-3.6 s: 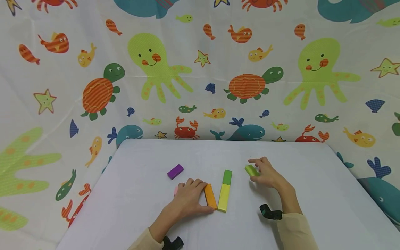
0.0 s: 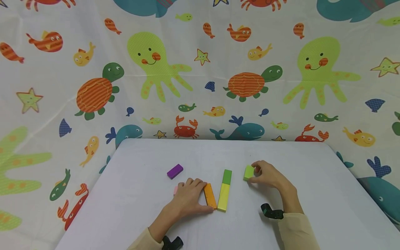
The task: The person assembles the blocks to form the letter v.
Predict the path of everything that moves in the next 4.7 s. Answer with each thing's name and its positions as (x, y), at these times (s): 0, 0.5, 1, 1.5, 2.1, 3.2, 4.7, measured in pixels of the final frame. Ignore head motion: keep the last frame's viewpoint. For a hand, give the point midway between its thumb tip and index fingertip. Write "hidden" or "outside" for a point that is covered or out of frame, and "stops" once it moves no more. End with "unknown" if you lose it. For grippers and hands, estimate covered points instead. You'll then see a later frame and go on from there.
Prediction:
lime green block: (249, 173) (246, 170) (241, 168) (236, 165) (233, 164) (230, 164) (229, 164)
right hand: (247, 175) (244, 171) (240, 169) (235, 167) (231, 165) (228, 165) (227, 165)

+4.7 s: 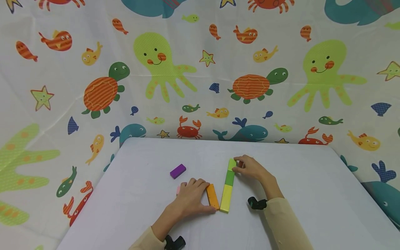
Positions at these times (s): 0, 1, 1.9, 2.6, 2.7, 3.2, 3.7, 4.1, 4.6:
right hand: (230, 166) (230, 165) (231, 166) (230, 165) (231, 165) (230, 167) (229, 172) (227, 176) (226, 181)

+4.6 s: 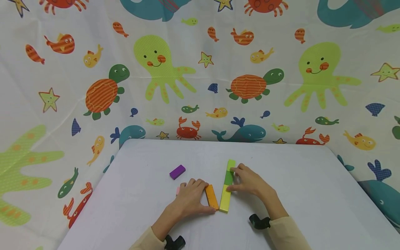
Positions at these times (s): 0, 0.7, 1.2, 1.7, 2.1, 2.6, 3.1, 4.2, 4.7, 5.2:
pink block: (178, 190) (178, 190) (178, 190) (178, 190) (178, 190) (178, 190) (178, 190) (184, 182) (184, 181) (179, 182)
left hand: (209, 198) (209, 199) (208, 198) (206, 194) (203, 187) (192, 184) (182, 187) stops

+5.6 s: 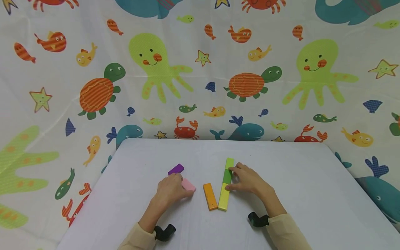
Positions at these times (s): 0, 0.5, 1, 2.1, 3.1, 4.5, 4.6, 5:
pink block: (188, 185) (191, 181) (192, 180) (203, 173) (204, 173) stops
left hand: (184, 189) (188, 183) (188, 183) (200, 175) stops

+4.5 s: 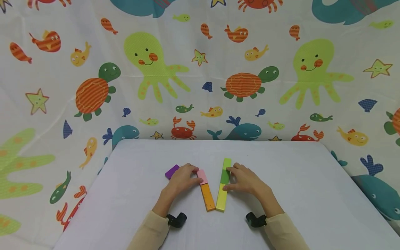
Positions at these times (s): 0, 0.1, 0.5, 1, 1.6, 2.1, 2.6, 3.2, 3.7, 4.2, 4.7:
left hand: (197, 177) (197, 177) (197, 177) (197, 176) (197, 176) (195, 172) (189, 169) (183, 167) (177, 166) (172, 168) (171, 170)

